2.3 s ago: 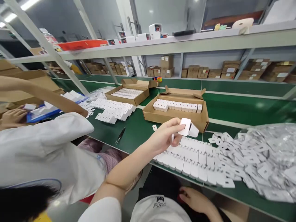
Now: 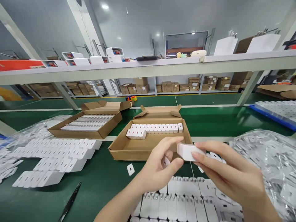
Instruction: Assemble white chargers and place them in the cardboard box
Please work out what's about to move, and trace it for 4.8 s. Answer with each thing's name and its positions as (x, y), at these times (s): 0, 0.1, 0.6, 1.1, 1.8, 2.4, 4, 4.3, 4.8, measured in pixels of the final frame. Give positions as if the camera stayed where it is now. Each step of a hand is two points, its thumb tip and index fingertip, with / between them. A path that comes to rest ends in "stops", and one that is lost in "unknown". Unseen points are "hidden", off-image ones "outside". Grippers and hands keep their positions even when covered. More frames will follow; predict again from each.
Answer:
white charger body: (191, 152) (190, 154) (185, 152) (186, 154) (185, 157) (186, 159) (152, 136) stops
white charger cover plate: (179, 150) (179, 152) (185, 156) (186, 158) (184, 156) (185, 164) (150, 136) (148, 136) (149, 134)
white charger cover plate: (166, 162) (166, 162) (161, 164) (162, 163) (161, 164) (160, 164) hidden hidden hidden
left hand: (180, 156)/(183, 140) (180, 154)/(183, 139) (178, 152)/(182, 144) (178, 153)/(184, 146) (178, 150)/(189, 153) (180, 157)/(185, 151) (156, 150)/(154, 161) (158, 165)/(155, 170) (154, 157)/(156, 157)
right hand: (204, 161)/(193, 154) (204, 164)/(190, 156) (191, 158)/(186, 143) (188, 156)/(187, 150) (186, 154)/(186, 156) (187, 163)/(185, 152) (147, 133)/(149, 132) (144, 131)/(146, 132) (144, 130)/(145, 131)

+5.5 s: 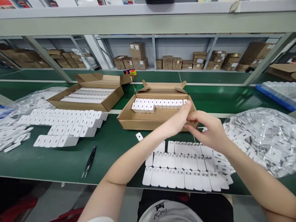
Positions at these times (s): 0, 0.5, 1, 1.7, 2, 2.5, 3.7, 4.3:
white charger body: (171, 147) (173, 148) (172, 125) (205, 122) (201, 121) (196, 124) (203, 133) (202, 131)
white charger cover plate: (188, 118) (232, 116) (256, 129) hidden hidden hidden (206, 133) (202, 132)
left hand: (194, 100)/(197, 108) (178, 143)/(174, 140) (171, 120)/(171, 123) (204, 118)/(202, 124) (188, 108)/(192, 109) (200, 124)/(207, 118) (196, 118)/(210, 126) (206, 124)/(216, 125)
right hand: (187, 124)/(186, 123) (229, 120)/(232, 121) (246, 138)/(248, 138) (210, 135)/(207, 122) (204, 134)/(197, 118) (203, 136)/(196, 134) (215, 139)/(211, 139) (212, 139)/(206, 133)

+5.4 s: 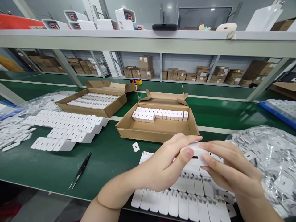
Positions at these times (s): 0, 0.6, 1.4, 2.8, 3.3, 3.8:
white charger body: (195, 153) (193, 154) (204, 160) (225, 216) (180, 178) (156, 123)
white charger cover plate: (195, 157) (191, 154) (205, 143) hidden hidden (156, 121)
left hand: (193, 150)/(203, 138) (190, 139)/(205, 154) (205, 186)/(210, 145) outside/(221, 159) (172, 156)/(188, 150) (109, 115)/(112, 123)
right hand: (207, 160)/(202, 159) (201, 159)/(195, 160) (210, 179)/(214, 146) unknown

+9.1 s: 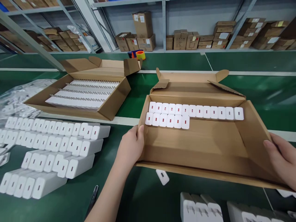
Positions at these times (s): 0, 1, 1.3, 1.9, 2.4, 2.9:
white charger body: (236, 212) (236, 212) (236, 212) (239, 210) (272, 213) hidden
open cardboard box: (199, 133) (176, 109) stops
left hand: (142, 126)/(142, 137) (151, 130)/(140, 128) (231, 192)/(209, 163) outside outside unknown
right hand: (262, 144)/(259, 140) outside (287, 177)/(282, 166) (280, 168)/(280, 160) (273, 163)/(271, 156) (288, 166)/(287, 159)

